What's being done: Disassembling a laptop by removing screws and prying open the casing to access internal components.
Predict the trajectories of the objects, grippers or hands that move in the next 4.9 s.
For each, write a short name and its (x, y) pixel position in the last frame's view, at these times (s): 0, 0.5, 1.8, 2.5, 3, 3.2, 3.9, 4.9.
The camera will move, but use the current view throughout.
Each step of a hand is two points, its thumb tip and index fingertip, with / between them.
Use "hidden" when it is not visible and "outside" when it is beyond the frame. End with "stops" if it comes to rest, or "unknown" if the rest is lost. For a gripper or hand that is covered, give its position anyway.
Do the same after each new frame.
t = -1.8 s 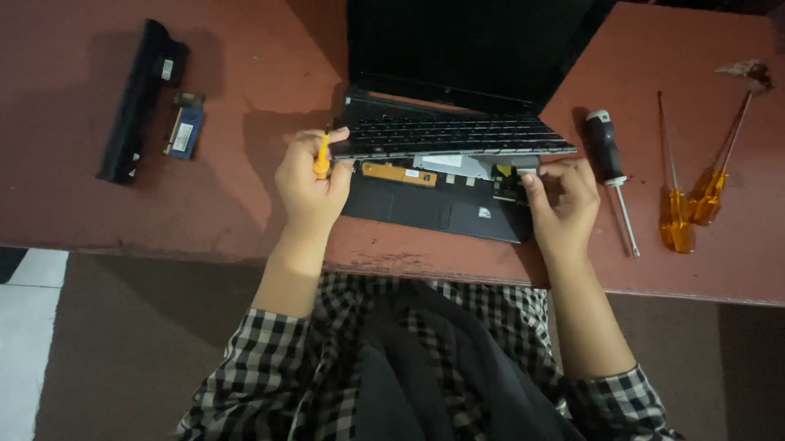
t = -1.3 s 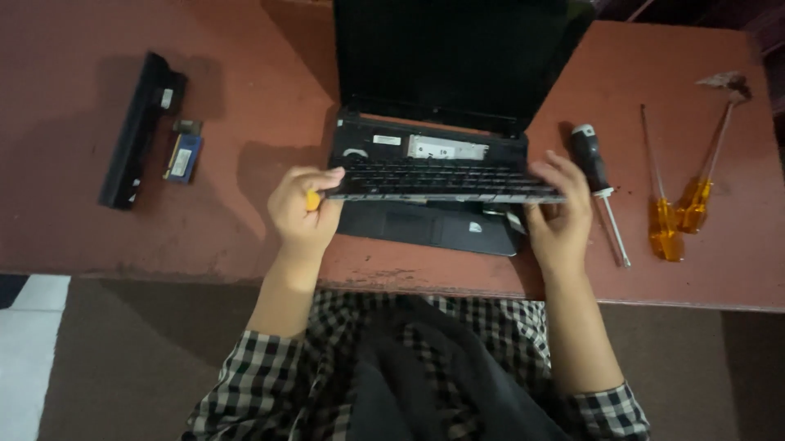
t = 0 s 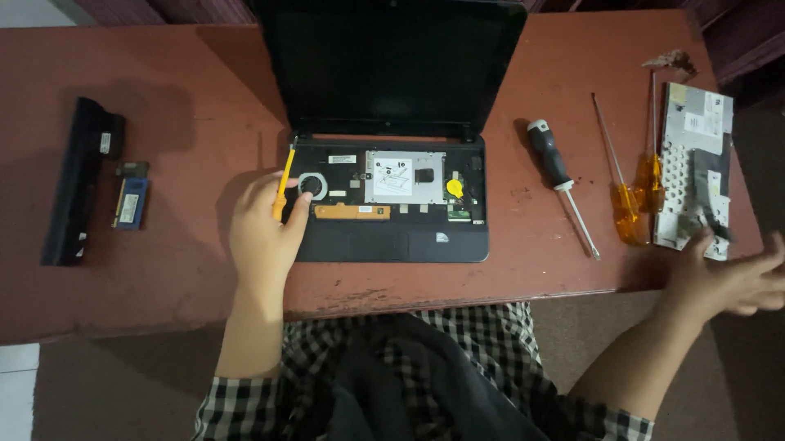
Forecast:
yellow screwdriver with red cap: (285, 181) (284, 185) (284, 186) (286, 182) (193, 211) (38, 349) (13, 295) (134, 175)
left hand: (305, 196)/(296, 185) (304, 196)/(296, 185) (303, 195)/(296, 186) (304, 194)/(296, 185) (208, 218)/(216, 206) (52, 313)/(64, 295) (35, 284)/(55, 279) (145, 192)/(139, 192)
right hand: (708, 237)/(752, 240) (594, 185)/(576, 173) (608, 189)/(600, 180) (601, 175)/(590, 179) (446, 112)/(432, 108) (247, 166)/(247, 161) (139, 172)/(142, 168) (496, 223)/(505, 200)

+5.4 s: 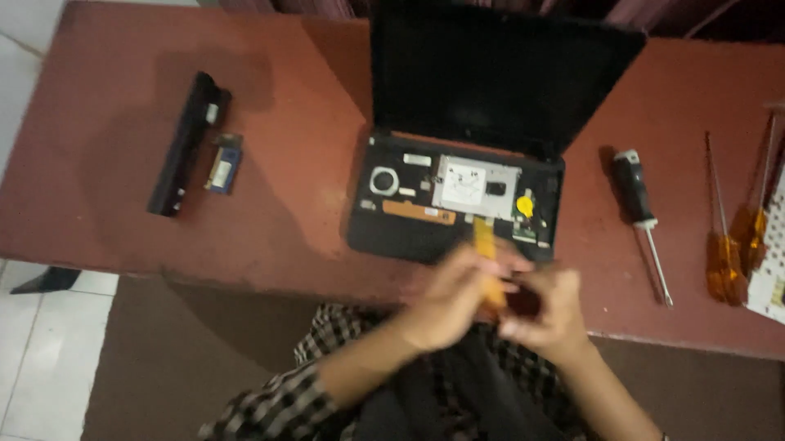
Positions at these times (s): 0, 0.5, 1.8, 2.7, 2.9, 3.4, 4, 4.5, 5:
yellow screwdriver with red cap: (488, 263) (667, 239) (545, 168) (421, 145) (420, 143) (416, 156) (403, 147) (407, 130) (377, 143)
black laptop: (469, 145) (470, 141) (485, 165) (476, 160) stops
left hand: (491, 257)/(503, 262) (383, 102)/(351, 65) (409, 169)/(404, 130) (404, 144)/(390, 136) (398, 132)/(392, 119) (387, 121)/(387, 122) stops
right hand: (502, 320)/(514, 283) (647, 259)/(661, 248) (537, 182)/(554, 161) (400, 156)/(423, 125) (399, 158)/(425, 120) (389, 173)/(430, 144) (402, 159)/(412, 128) (422, 132)/(418, 107) (369, 151)/(366, 140)

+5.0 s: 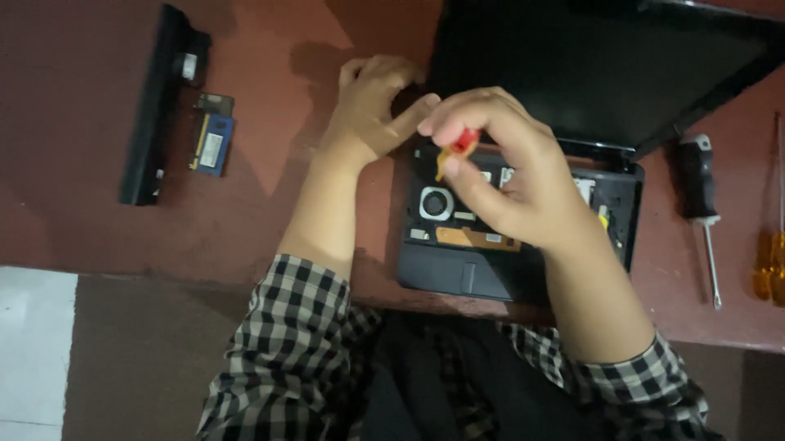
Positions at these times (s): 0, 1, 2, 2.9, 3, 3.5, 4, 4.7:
yellow screwdriver with red cap: (456, 149) (472, 137) (480, 139) (476, 144) stops
right hand: (446, 161)/(438, 142) (498, 132)/(471, 111) (508, 132)/(472, 119) (507, 137)/(468, 126) (479, 145)/(465, 127) (461, 156)/(472, 126) (468, 149)/(466, 121) (496, 138)/(469, 124)

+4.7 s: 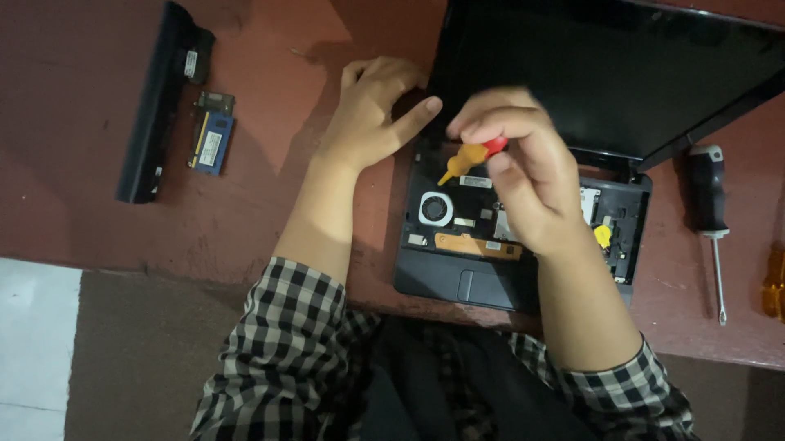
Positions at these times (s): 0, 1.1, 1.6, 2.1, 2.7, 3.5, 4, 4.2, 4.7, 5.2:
yellow screwdriver with red cap: (470, 157) (519, 128) (541, 117) (546, 149) (536, 157) (524, 168) (510, 190) (521, 198) (552, 207) (552, 187)
tiny screw: hidden (438, 173) (430, 152) hidden hidden hidden hidden hidden hidden hidden
left hand: (436, 103)/(426, 96) (423, 96)/(418, 89) (433, 170)/(432, 155) (392, 143)/(375, 129) (393, 144)/(375, 131) (375, 105)/(365, 107) unknown
right hand: (494, 154)/(467, 137) (553, 127)/(571, 85) (592, 117)/(620, 79) (529, 133)/(546, 124) (516, 135)/(532, 136) (498, 148)/(521, 156) (479, 179)/(498, 183) (496, 187)/(530, 178) (553, 202)/(588, 170) (584, 177)/(571, 147)

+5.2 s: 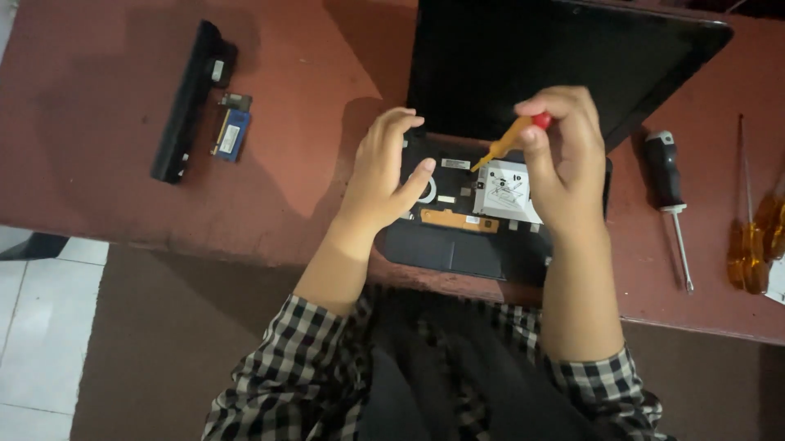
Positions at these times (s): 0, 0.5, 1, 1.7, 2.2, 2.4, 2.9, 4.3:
yellow screwdriver with red cap: (509, 138) (494, 151) (497, 151) (489, 149) (490, 146) (485, 133) (491, 140) (490, 151)
left hand: (431, 162)/(422, 121) (360, 130)/(353, 105) (368, 135)/(368, 122) (428, 172)/(423, 147) (433, 186)/(434, 154) stops
right hand: (531, 124)/(522, 106) (496, 140)/(491, 125) (508, 140)/(504, 126) (495, 134)/(488, 113) (486, 128)/(490, 122) (498, 128)/(495, 91) (503, 133)/(498, 94) (497, 134)/(489, 124)

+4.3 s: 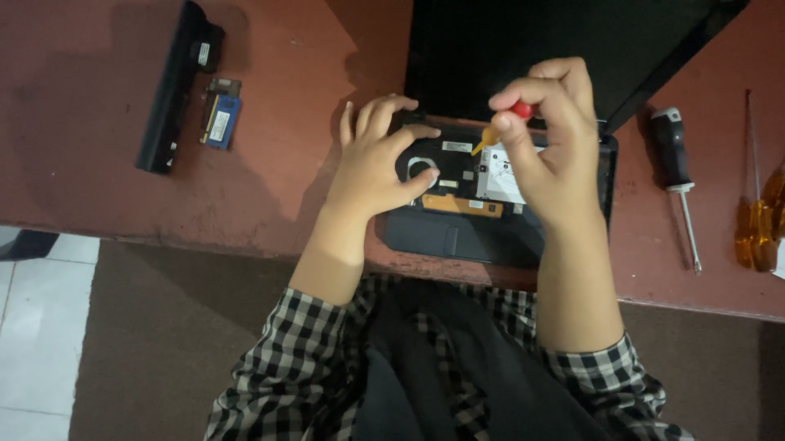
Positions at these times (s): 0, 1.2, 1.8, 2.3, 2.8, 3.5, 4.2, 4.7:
yellow screwdriver with red cap: (498, 129) (503, 109) (496, 118) (504, 121) (507, 124) (496, 117) (511, 120) (514, 126)
right hand: (506, 109)/(496, 99) (529, 100)/(507, 68) (512, 107)/(502, 86) (514, 110)/(513, 91) (513, 111)/(509, 100) (512, 108)/(504, 69) (528, 110)/(522, 92) (517, 112)/(524, 95)

